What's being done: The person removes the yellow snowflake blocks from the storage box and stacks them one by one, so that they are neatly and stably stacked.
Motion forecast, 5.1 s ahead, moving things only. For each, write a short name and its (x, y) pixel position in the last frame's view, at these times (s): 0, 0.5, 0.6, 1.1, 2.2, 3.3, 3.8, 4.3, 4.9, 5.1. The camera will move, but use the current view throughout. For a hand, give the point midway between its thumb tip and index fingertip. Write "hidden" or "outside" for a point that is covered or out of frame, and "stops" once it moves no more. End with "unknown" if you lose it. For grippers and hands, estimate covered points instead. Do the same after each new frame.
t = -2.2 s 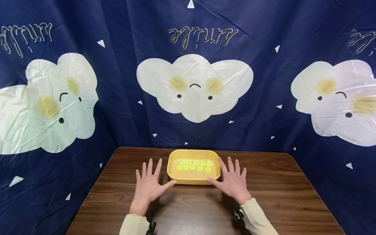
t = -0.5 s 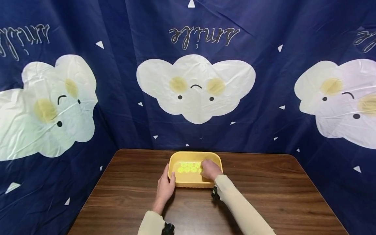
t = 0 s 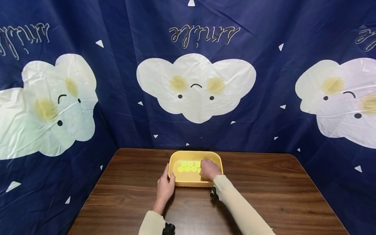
yellow snowflake block: (200, 170) (200, 170) (201, 170) (205, 162) (230, 172) (234, 172) (235, 173) hidden hidden hidden
right hand: (198, 173) (197, 172) (197, 171) (199, 163) (227, 173) (231, 175) (231, 175) (229, 171) (207, 154) (198, 155)

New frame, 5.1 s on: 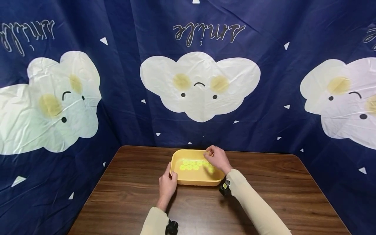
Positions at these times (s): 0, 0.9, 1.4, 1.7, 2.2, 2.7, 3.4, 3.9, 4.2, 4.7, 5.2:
yellow snowflake block: (196, 168) (195, 168) (196, 167) (196, 167) (196, 167) (198, 165) (208, 156) (228, 155) (233, 163) (236, 170) (236, 172)
right hand: (200, 154) (190, 169) (190, 169) (191, 169) (191, 169) (192, 168) (203, 155) (224, 154) (228, 161) (232, 168) (233, 171)

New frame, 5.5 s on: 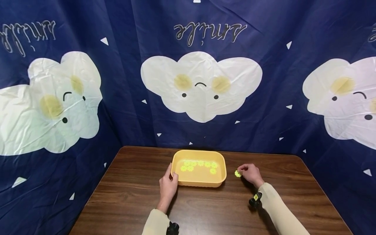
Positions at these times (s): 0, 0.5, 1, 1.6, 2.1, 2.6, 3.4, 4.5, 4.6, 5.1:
right hand: (234, 172) (233, 172) (234, 173) (235, 174) (235, 171) (230, 164) (189, 159) (184, 170) stops

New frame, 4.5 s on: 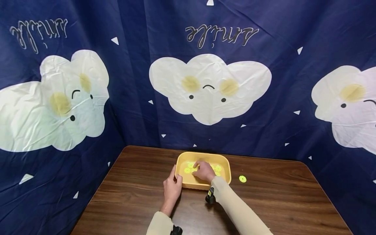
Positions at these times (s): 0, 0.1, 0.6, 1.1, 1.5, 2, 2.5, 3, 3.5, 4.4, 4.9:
yellow snowflake block: (194, 170) (194, 170) (195, 170) (195, 170) (197, 171) (206, 162) (224, 154) (239, 161) (243, 172) (243, 177) (243, 178)
right hand: (189, 172) (189, 172) (189, 173) (188, 173) (191, 173) (201, 163) (220, 152) (235, 161) (239, 170) (241, 177) (241, 177)

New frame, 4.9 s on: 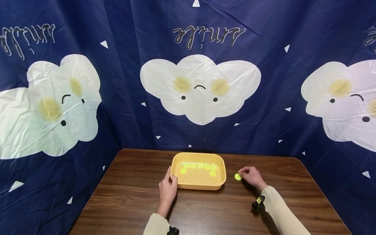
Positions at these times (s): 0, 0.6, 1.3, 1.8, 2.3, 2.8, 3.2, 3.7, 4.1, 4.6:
right hand: (236, 175) (235, 176) (235, 174) (223, 162) (202, 157) (197, 166) (199, 169) stops

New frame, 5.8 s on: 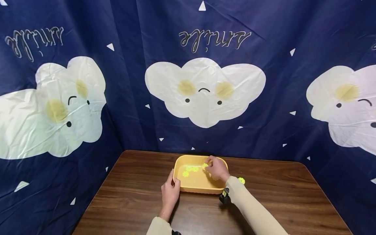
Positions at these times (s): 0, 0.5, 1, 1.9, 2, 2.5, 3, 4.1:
yellow snowflake block: (205, 166) (217, 160) (229, 161) (240, 177) (241, 178) stops
right hand: (201, 167) (213, 159) (227, 160) (237, 175) (238, 177) stops

